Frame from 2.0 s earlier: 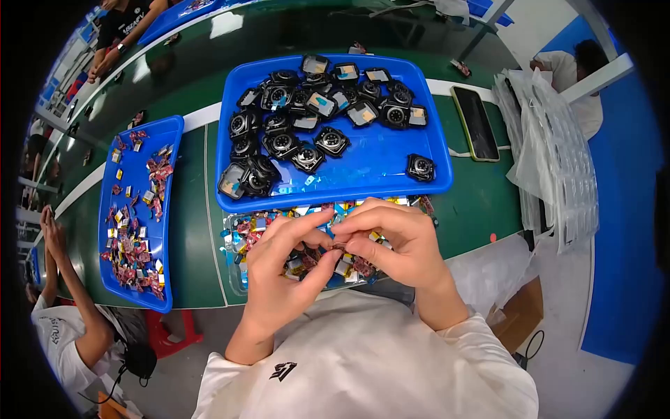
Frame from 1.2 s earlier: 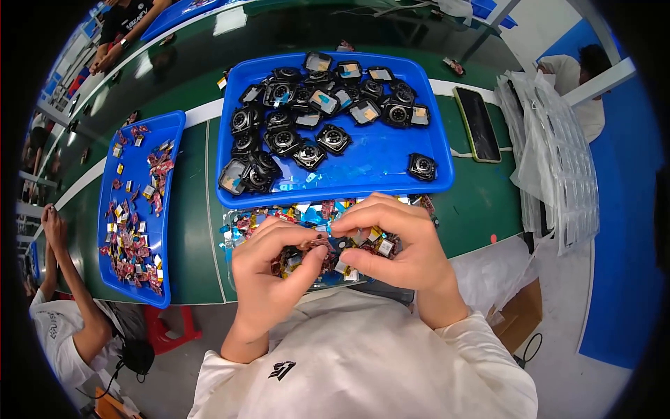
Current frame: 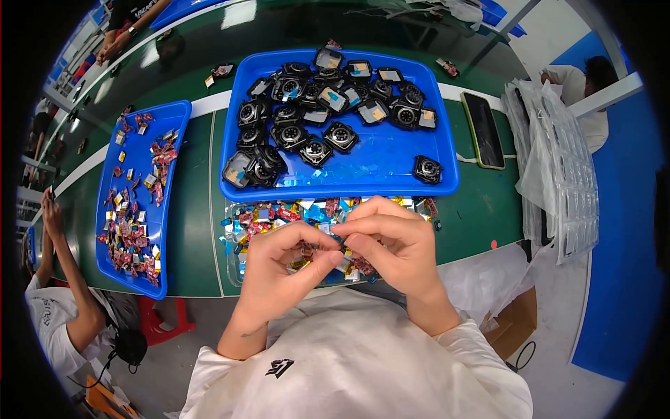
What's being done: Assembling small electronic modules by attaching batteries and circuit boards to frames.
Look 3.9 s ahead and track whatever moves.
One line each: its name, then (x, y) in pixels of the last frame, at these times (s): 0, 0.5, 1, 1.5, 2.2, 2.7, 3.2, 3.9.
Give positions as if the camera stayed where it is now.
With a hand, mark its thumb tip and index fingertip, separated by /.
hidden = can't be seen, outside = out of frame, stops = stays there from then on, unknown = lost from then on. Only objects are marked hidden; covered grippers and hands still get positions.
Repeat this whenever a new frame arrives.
red circuit board with battery: (333, 245) (318, 244) (263, 241) (264, 226) (246, 245) (309, 237) (318, 238) (322, 230)
black watch case: hidden hidden hidden hidden (320, 139) (336, 224) (343, 230) (352, 217)
pile of black watch cases: (328, 97) (328, 97) (295, 98) (325, 141) (347, 136) stops
left hand: (332, 251)/(332, 243) (335, 242)/(335, 238) (318, 223)/(322, 223) (317, 219)/(322, 223) (297, 232)/(295, 231) (327, 229)/(323, 228) (322, 228)/(320, 228) (315, 232)/(311, 221)
right hand: (346, 241)/(336, 229) (358, 238)/(362, 206) (313, 97)/(279, 91) (338, 142)/(327, 125) (340, 140)/(342, 126) (343, 236)/(334, 206) (339, 237)/(334, 214) (344, 222)/(349, 195)

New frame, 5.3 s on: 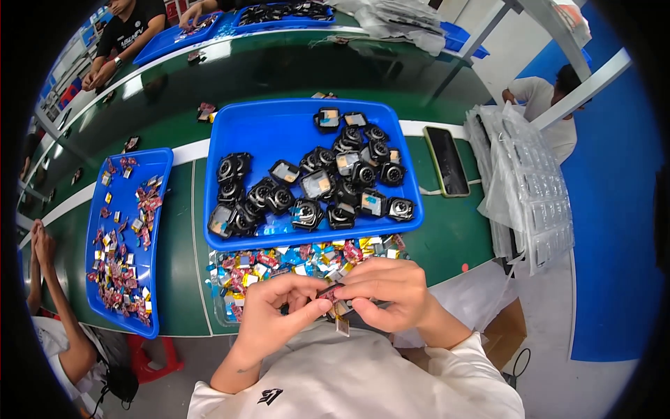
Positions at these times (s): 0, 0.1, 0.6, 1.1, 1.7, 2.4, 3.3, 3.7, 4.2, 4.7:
red circuit board with battery: (333, 297) (342, 272) (428, 98) (398, 114) stops
black watch case: (335, 290) (353, 276) (434, 103) (401, 119) stops
red circuit board with battery: hidden hidden hidden (253, 272) (291, 292) (299, 296) (309, 297) (319, 294) (309, 290) (304, 297)
left hand: (325, 304)/(322, 285) (318, 293)/(310, 260) (264, 277)/(262, 267) (263, 264)/(254, 259) (274, 283)/(277, 273) (293, 298)/(285, 288) (311, 299)/(308, 289) (314, 300)/(312, 286) (309, 294)/(308, 287) (303, 299)/(302, 297)
right hand: (354, 296)/(342, 291) (371, 269)/(360, 263) (438, 100)/(440, 98) (398, 185)/(394, 175) (304, 294)/(306, 284) (314, 293)/(314, 285) (325, 288)/(323, 275) (331, 286)/(329, 276) (332, 290)/(328, 275) (341, 260)/(336, 241)

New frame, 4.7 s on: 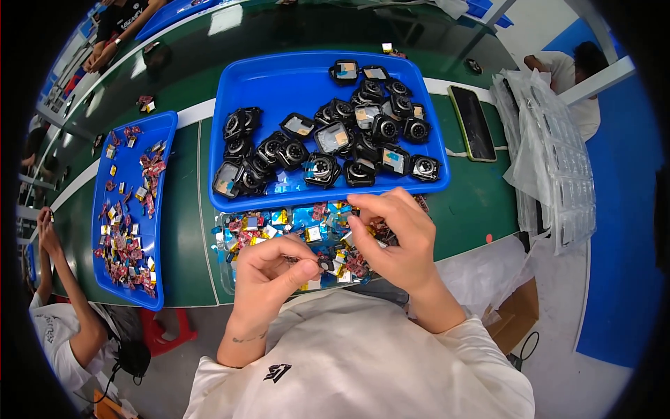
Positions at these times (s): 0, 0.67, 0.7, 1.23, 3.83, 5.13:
red circuit board with battery: (316, 264) (311, 269) (311, 269) (309, 266) (315, 266) (311, 228)
black watch case: (424, 168) (404, 167) (404, 165) (400, 157) (373, 182) (333, 219)
left hand: (314, 267)/(314, 264) (312, 272)/(310, 267) (312, 272)/(310, 267) (309, 266)/(308, 262) (322, 266)/(319, 262) (323, 228)/(322, 220)
right hand: (358, 223)/(353, 201) (403, 165)/(388, 142) (406, 166)/(392, 143) (411, 149)/(413, 135) (371, 189)/(374, 161) (335, 228)/(327, 192)

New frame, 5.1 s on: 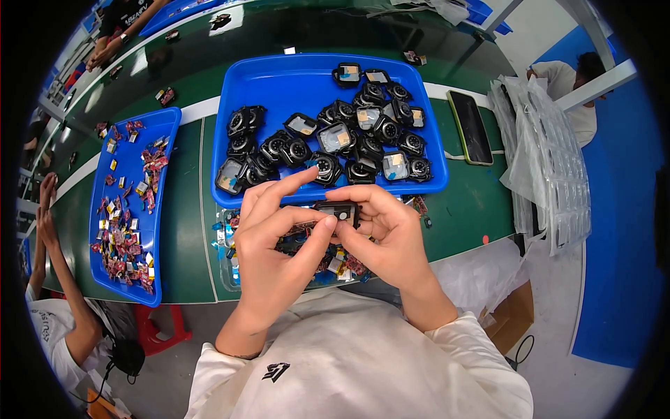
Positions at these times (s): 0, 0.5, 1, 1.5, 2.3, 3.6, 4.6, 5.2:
red circuit board with battery: (314, 224) (315, 222) (320, 216) (327, 230) (332, 231) (453, 57) (433, 69) (433, 69)
black watch case: (337, 215) (336, 214) (337, 211) (350, 218) (343, 227) (460, 64) (436, 74) (436, 74)
left hand: (326, 224)/(326, 217) (323, 219)/(323, 214) (324, 220)/(322, 212) (312, 239)/(308, 228) (318, 240)/(304, 226) (303, 262)/(288, 217) (286, 244)/(287, 257) (295, 251)/(294, 256)
right hand: (338, 224)/(331, 189) (338, 224)/(327, 196) (339, 219)/(328, 197) (341, 222)/(338, 202) (333, 236)/(334, 219) (462, 75)/(461, 66) (391, 247)/(397, 231) (386, 286)/(395, 286)

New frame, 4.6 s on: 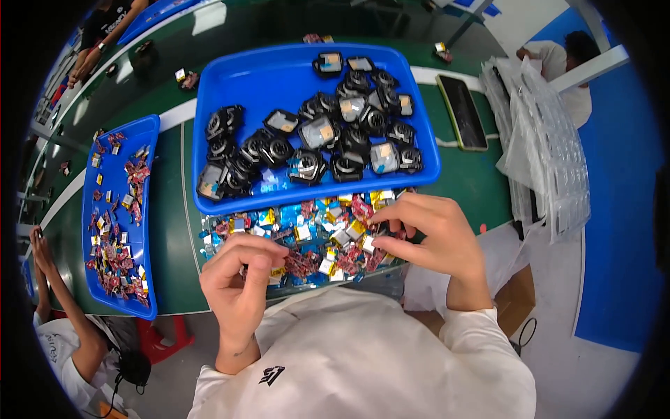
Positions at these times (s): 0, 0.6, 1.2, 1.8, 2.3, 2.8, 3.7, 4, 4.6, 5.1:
red circuit board with battery: hidden hidden (347, 266) (334, 244) (329, 247) (304, 242) (319, 261) (315, 261) (293, 264) (293, 260)
black watch case: (347, 168) (347, 168) (347, 168) (347, 168) (347, 168) (347, 168) (347, 168) (347, 168) (347, 168) (327, 199)
left hand: (269, 251)/(272, 263) (277, 259)/(278, 263) (279, 257)/(277, 261) (324, 252)/(318, 220) (321, 258)/(319, 206) (292, 243)/(270, 244) (320, 263)/(318, 251) (321, 262)/(320, 258) (303, 261)/(304, 257) (299, 255)/(301, 252)
right hand: (382, 243)/(387, 226) (383, 276)/(392, 276) (351, 253)/(358, 217) (342, 243)/(348, 232) (328, 256)/(334, 235) (328, 253)/(326, 241) (346, 257)/(347, 247) (339, 248)/(341, 236) (355, 187)/(355, 169) (327, 225)/(329, 215)

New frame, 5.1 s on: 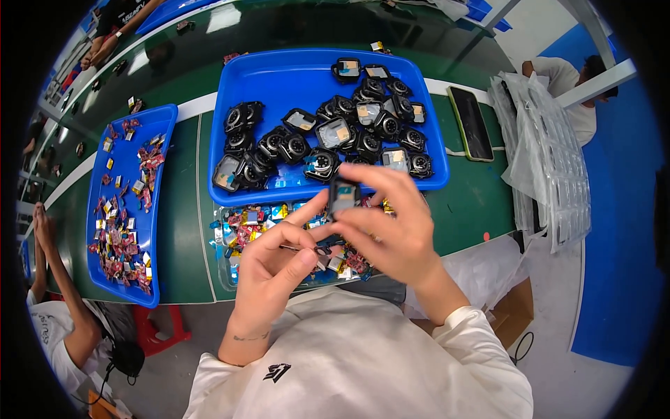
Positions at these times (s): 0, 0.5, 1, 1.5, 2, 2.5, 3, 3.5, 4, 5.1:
red circuit board with battery: (308, 252) (310, 248) (306, 242) (301, 243) (299, 239) (300, 238) (314, 235) (326, 238) (334, 237) (419, 60)
black watch case: (343, 198) (341, 215) (331, 218) (326, 222) (326, 224) (327, 224) (342, 218) (339, 230) (343, 234) (428, 67)
left hand: (314, 248)/(316, 246) (318, 244)/(322, 244) (325, 241)/(325, 237) (323, 241)/(321, 239) (316, 233)/(314, 228) (320, 235)/(317, 225) (313, 242)/(304, 234) (322, 245)/(318, 250) (327, 249)/(325, 245) (310, 256)/(316, 246)
right hand: (341, 223)/(345, 212) (354, 200)/(357, 180) (342, 211)/(339, 193) (348, 218)/(340, 175) (336, 236)/(326, 204) (334, 230)/(329, 209) (344, 221)/(350, 204) (339, 236)/(354, 226) (342, 244)/(344, 218) (422, 56)/(424, 56)

